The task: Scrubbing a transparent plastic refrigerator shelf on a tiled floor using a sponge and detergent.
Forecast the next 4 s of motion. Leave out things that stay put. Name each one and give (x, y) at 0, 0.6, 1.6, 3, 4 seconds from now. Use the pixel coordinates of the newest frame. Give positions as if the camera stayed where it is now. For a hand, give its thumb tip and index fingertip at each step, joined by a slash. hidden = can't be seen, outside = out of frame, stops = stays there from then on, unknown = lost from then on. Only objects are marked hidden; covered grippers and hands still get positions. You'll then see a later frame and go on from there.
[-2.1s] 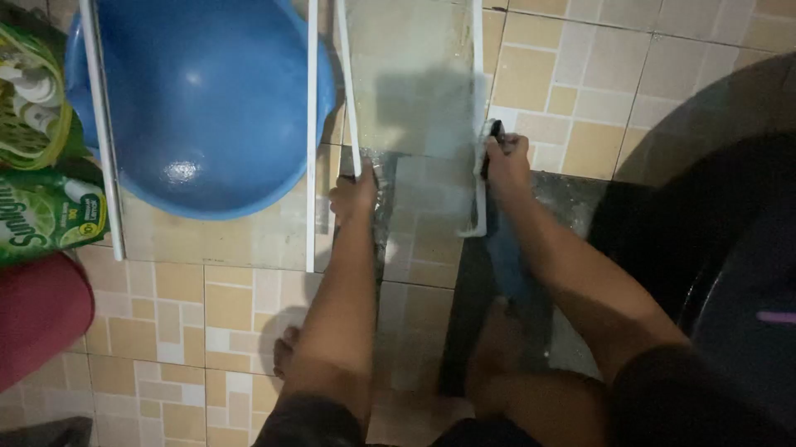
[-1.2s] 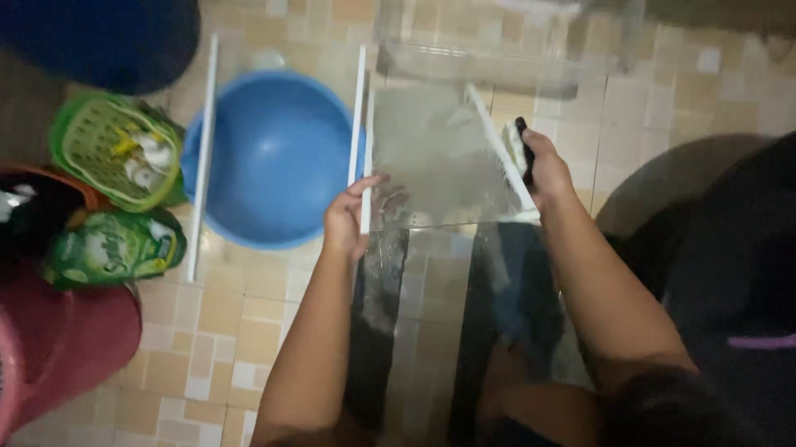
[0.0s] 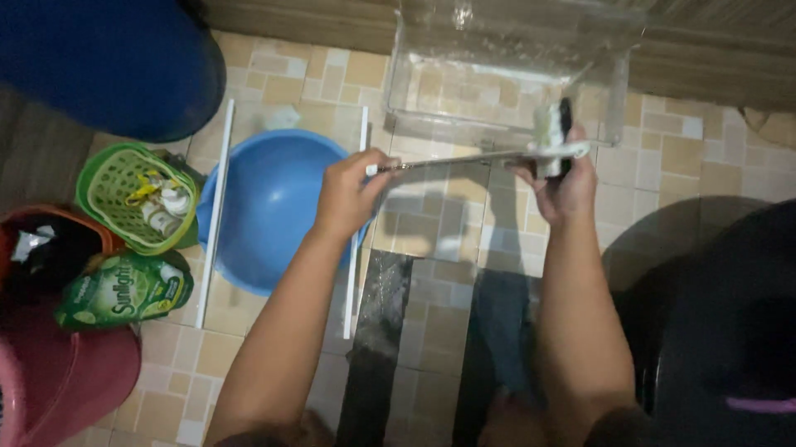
narrow clear refrigerator shelf with white trim: (466, 164) (453, 176) (435, 241) stops
black scrub brush with white bristles: (556, 139) (553, 156) (499, 190) (451, 169) (393, 203)
left hand: (388, 178)/(390, 165) (398, 123)/(391, 130) (412, 181)/(380, 173) (442, 298)/(428, 256) (442, 298)/(429, 255)
right hand: (579, 132)/(553, 121) (568, 139)/(553, 120) (479, 199)/(504, 183) (440, 177)/(455, 163) (391, 203)/(402, 204)

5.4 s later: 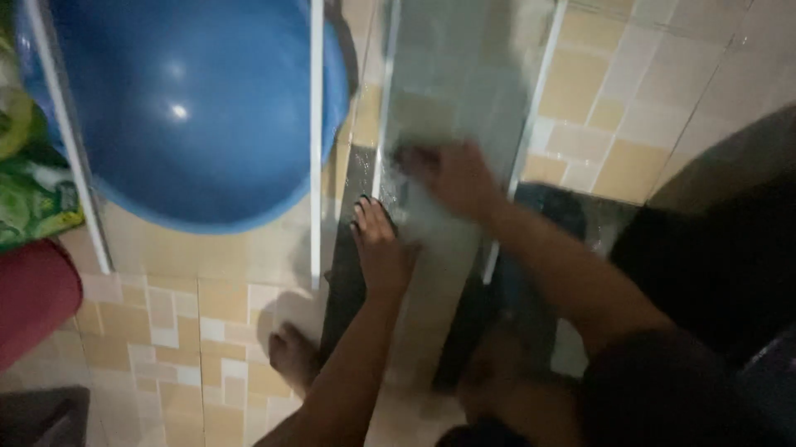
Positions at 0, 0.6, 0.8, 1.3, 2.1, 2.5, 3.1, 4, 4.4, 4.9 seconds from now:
narrow clear refrigerator shelf with white trim: (455, 118) (457, 121) (456, 119) (449, 132) (448, 142) (445, 136) (455, 133) (457, 137) (456, 138) (461, 142)
black scrub brush with white bristles: (423, 161) (387, 90) (388, 198) (392, 181) (462, 148) (475, 191) (503, 221) (515, 199) (470, 229) (479, 163)
left hand: (426, 244)/(372, 205) (393, 248)/(365, 223) (353, 247)/(352, 236) (320, 236)/(323, 225) (368, 224)/(366, 221) (384, 218)/(363, 207) (431, 257)/(421, 189) (438, 262)/(408, 207) (441, 269)/(411, 213) (441, 274)/(430, 219)
right hand: (404, 160)/(411, 159) (382, 115)/(386, 92) (376, 210)/(399, 202) (376, 221)/(394, 215) (437, 197)/(444, 187) (447, 212)/(470, 202) (498, 223)/(516, 231) (507, 214)/(524, 195) (461, 233)/(478, 222) (468, 197)/(480, 173)

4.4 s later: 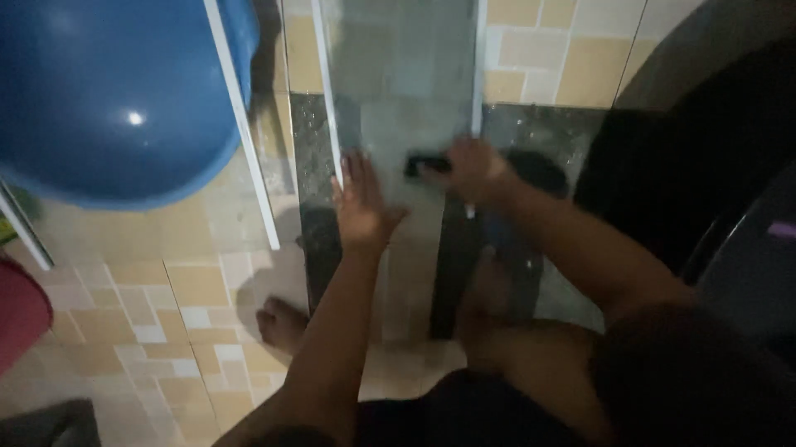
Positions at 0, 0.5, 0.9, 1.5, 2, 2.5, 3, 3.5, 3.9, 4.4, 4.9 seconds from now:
narrow clear refrigerator shelf with white trim: (400, 68) (407, 72) (392, 60) (397, 46) (386, 60) (397, 50) (378, 48) (382, 55) (380, 59) (381, 45) (386, 57)
black scrub brush with white bristles: (434, 165) (429, 91) (449, 99) (443, 131) (443, 66) (439, 126) (387, 27) (330, 94) (300, 88) (421, 149) (461, 42)
left hand: (412, 213)/(369, 158) (414, 218)/(390, 161) (383, 184)/(356, 135) (424, 166)/(390, 124) (433, 173)/(389, 130) (435, 176)/(397, 127) (315, 171)/(297, 141) (269, 175)/(273, 164) (268, 195)/(254, 196) (389, 152)/(361, 117) (426, 177)/(397, 112)
right hand: (424, 170)/(442, 158) (423, 129)/(433, 103) (452, 139)/(456, 91) (437, 154)/(424, 123) (434, 108)/(445, 83) (429, 130)/(422, 103) (355, 119)/(367, 107) (330, 120)/(323, 78) (293, 168)/(311, 158) (425, 139)/(422, 128) (446, 85)/(454, 59)

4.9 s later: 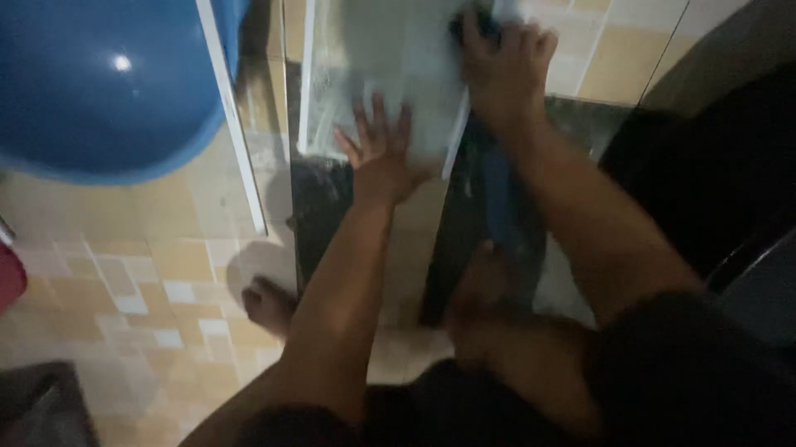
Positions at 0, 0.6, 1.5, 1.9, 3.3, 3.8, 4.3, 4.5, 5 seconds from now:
narrow clear refrigerator shelf with white trim: (396, 43) (399, 54) (395, 38) (400, 30) (389, 33) (388, 37) (399, 8) outside outside
black scrub brush with white bristles: (479, 31) (484, 114) (475, 86) (473, 101) outside (465, 30) (454, 25) (422, 42) outside
left hand: (432, 177)/(405, 105) (438, 164)/(404, 103) (442, 158)/(398, 89) (446, 155)/(393, 79) (430, 164)/(389, 90) (395, 123)/(378, 81) (391, 139)/(364, 81) (404, 147)/(342, 69) (393, 104)/(306, 36)
right hand: (459, 79)/(469, 50) (474, 130)/(498, 97) (463, 113)/(468, 96) (460, 103)/(476, 98) (471, 13)/outside (452, 62)/(472, 66) (432, 40)/(446, 75) (406, 44)/(425, 47) outside

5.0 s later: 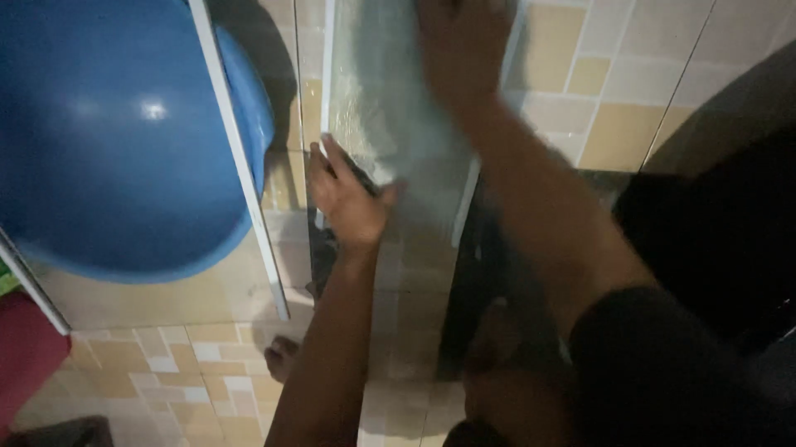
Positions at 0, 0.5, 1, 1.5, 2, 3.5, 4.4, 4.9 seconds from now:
narrow clear refrigerator shelf with white trim: (417, 87) (430, 91) (416, 100) (435, 149) (433, 309) hidden outside outside
black scrub brush with white bristles: (450, 4) (526, 29) (488, 69) (506, 100) (521, 84) outside outside outside
left hand: (407, 189)/(328, 141) (358, 134)/(325, 141) (373, 171)/(357, 180) (400, 210)/(401, 203) (391, 298)/(389, 285) unknown
right hand: (409, 29)/(432, 49) (507, 44)/(543, 6) (485, 87)/(509, 45) (488, 103)/(534, 61) (501, 99)/(525, 62) outside outside outside

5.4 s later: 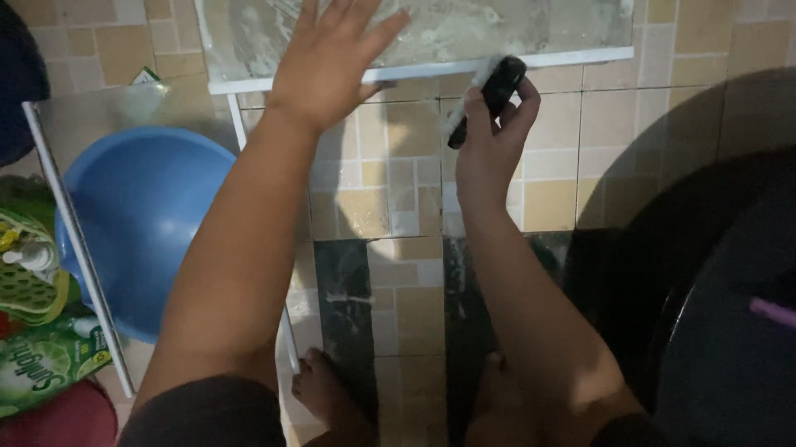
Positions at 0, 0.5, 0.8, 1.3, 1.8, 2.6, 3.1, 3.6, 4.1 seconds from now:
narrow clear refrigerator shelf with white trim: (417, 15) (434, 27) (419, 31) (406, 4) (419, 34) (427, 34) outside stops
black scrub brush with white bristles: (485, 101) (434, 98) (422, 109) (487, 132) (579, 90) (591, 89) (486, 117) (323, 193) hidden
left hand: (373, 90)/(400, 18) (355, 95)/(360, 32) (331, 91)/(340, 29) (288, 77)/(279, 86) (272, 71)/(272, 91) (268, 60)/(283, 85) (221, 111)/(241, 123) (129, 220)/(148, 215) unknown
right hand: (475, 96)/(513, 78) (423, 97)/(457, 78) (408, 103)/(444, 80) (466, 108)/(474, 103) (572, 58)/(567, 63) (588, 54)/(583, 59) (470, 94)/(481, 90) (276, 184)/(305, 160) unknown

